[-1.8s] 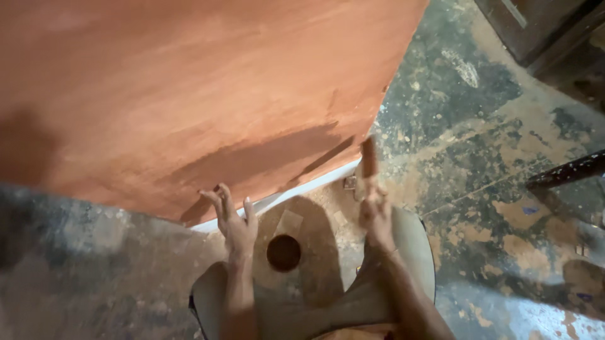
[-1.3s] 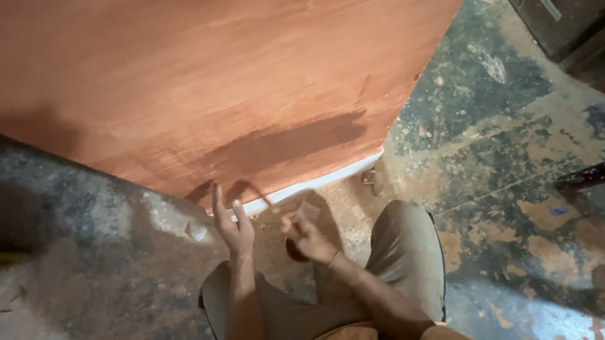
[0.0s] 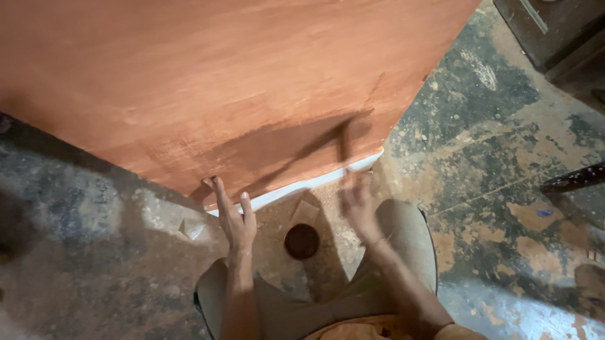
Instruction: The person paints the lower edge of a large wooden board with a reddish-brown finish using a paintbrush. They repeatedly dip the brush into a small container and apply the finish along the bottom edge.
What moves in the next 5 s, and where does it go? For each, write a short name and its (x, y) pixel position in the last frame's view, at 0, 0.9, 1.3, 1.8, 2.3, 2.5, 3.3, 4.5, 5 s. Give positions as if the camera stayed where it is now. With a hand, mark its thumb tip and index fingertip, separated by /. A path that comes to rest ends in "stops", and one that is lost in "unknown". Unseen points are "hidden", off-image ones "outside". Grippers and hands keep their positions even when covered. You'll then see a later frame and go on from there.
wide wooden paintbrush: (345, 159) (252, 193) (406, 131) (256, 187) (399, 132) (310, 155) (297, 173) (400, 134) (297, 187)
right hand: (348, 188)/(357, 169) (295, 214)/(291, 210) (408, 157)/(402, 144) (296, 207)/(290, 195) (393, 154)/(392, 151) (323, 189)/(327, 171) (327, 203)/(329, 183) (387, 169)/(393, 157) (325, 210)/(320, 200)

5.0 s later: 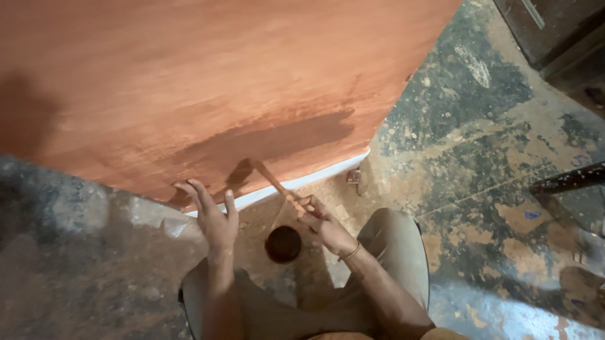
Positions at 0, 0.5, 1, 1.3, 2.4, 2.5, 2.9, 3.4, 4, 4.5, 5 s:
wide wooden paintbrush: (277, 185) (368, 148) (357, 160) (359, 152) (295, 173) (328, 160) (383, 141) (344, 150) (273, 190) (383, 135) (345, 142)
right hand: (305, 210)/(301, 199) (366, 169)/(362, 177) (346, 182)/(343, 189) (358, 173)/(354, 180) (318, 200)/(316, 187) (340, 185)/(338, 174) (372, 172)/(375, 158) (351, 183)/(352, 169) (308, 210)/(307, 187) (365, 171)/(377, 158) (343, 185)/(351, 164)

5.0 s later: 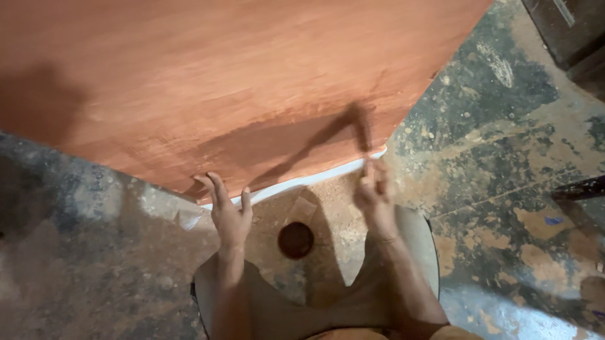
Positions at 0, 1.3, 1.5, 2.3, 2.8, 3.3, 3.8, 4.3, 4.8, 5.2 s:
wide wooden paintbrush: (365, 142) (340, 149) (327, 169) (323, 184) (306, 185) (299, 161) (274, 156) (265, 196) (236, 197) (280, 186)
left hand: (248, 189)/(208, 171) (246, 189)/(206, 172) (246, 188)/(205, 171) (246, 188)/(204, 171) (248, 191)/(212, 171) (242, 197)/(214, 177) (225, 197)/(194, 182) (221, 199)/(188, 186) (211, 199)/(188, 185) (211, 198)/(187, 186)
right hand: (360, 184)/(369, 164) (347, 188)/(355, 167) (337, 200)/(342, 175) (337, 204)/(337, 186) (318, 210)/(317, 189) (314, 210)/(318, 186) (294, 215)/(293, 184) (281, 228)/(277, 202) (263, 232)/(251, 204) (299, 218)/(297, 195)

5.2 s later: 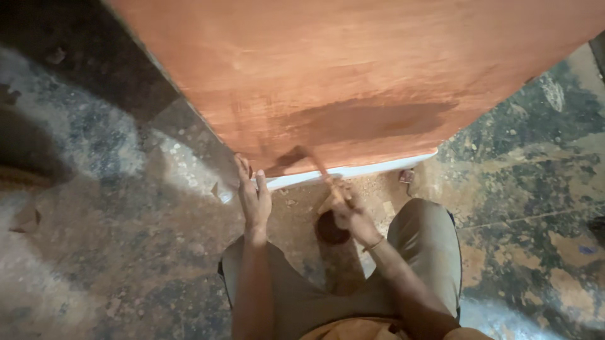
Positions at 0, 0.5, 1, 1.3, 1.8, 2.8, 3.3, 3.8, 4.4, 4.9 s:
wide wooden paintbrush: (323, 173) (416, 159) (446, 161) (418, 163) (481, 163) (409, 154) (447, 151) (383, 163) (466, 171) (448, 156)
small round paint container: (332, 228) (332, 228) (332, 228) (332, 228) (332, 228) (332, 228) (332, 228) (335, 229) (406, 252) (464, 270)
left hand: (259, 172)/(237, 156) (246, 168)/(222, 160) (256, 166)/(220, 156) (257, 169)/(218, 159) (256, 167)/(216, 157) (259, 170)/(222, 157) (252, 164)/(222, 153) (322, 223)/(308, 204) (392, 249)/(386, 248) (410, 251)/(406, 248)
right hand: (338, 207)/(339, 184) (406, 190)/(411, 181) (429, 191)/(440, 178) (412, 188)/(416, 176) (455, 182)/(465, 177) (397, 191)/(410, 174) (427, 188)/(441, 173) (389, 200)/(395, 184) (450, 212)/(466, 190) (436, 199)/(449, 179)

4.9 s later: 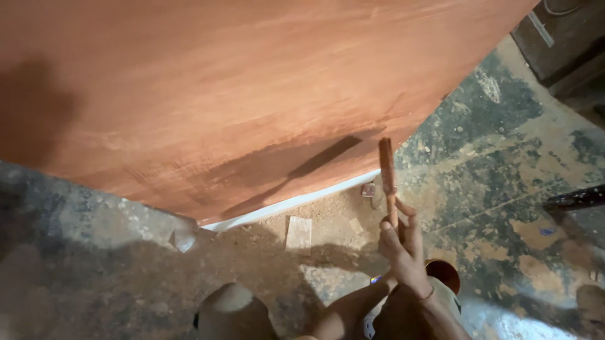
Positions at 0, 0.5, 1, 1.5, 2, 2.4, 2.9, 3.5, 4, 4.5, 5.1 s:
wide wooden paintbrush: (389, 179) (403, 178) (288, 212) (324, 194) (343, 188) (255, 202) (219, 228) (231, 249) (269, 217) (397, 179) (385, 172)
small round paint container: (441, 278) (448, 291) stops
left hand: (387, 267)/(384, 264) (359, 236)/(359, 231) (208, 224)/(171, 219) (217, 223)/(179, 213) (206, 226)/(186, 214) (206, 226)/(189, 215) (193, 234)/(182, 214) (178, 242)/(185, 213) (184, 242)/(187, 213) (180, 243)/(179, 215) (174, 241)/(173, 218)
right hand: (386, 226)/(394, 202) (380, 218)/(390, 200) (305, 243)/(302, 225) (319, 235)/(323, 218) (328, 231)/(339, 211) (276, 260)/(280, 232) (250, 277)/(241, 245) (250, 280)/(239, 251) (284, 256)/(285, 232) (384, 214)/(383, 195) (387, 201)/(378, 196)

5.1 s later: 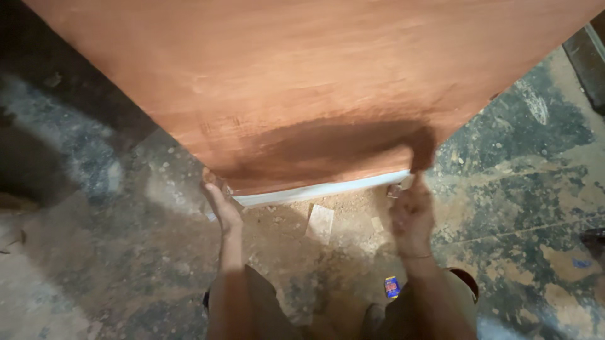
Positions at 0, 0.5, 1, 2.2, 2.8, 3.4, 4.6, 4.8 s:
wide wooden paintbrush: (422, 159) (306, 186) (379, 161) (357, 167) (318, 184) (496, 146) (395, 182) (432, 151)
left hand: (208, 187)/(207, 168) (209, 185)/(207, 168) (209, 183)/(205, 169) (213, 181)/(209, 169) (214, 180)/(209, 167) (227, 181)/(211, 168) (316, 179)/(284, 154) (317, 180)/(282, 154)
right hand: (419, 188)/(410, 182) (335, 219)/(331, 207) (366, 191)/(369, 189) (357, 207)/(362, 181) (326, 221)/(325, 209) (462, 194)/(484, 176) (405, 209)/(404, 193) (433, 199)/(444, 180)

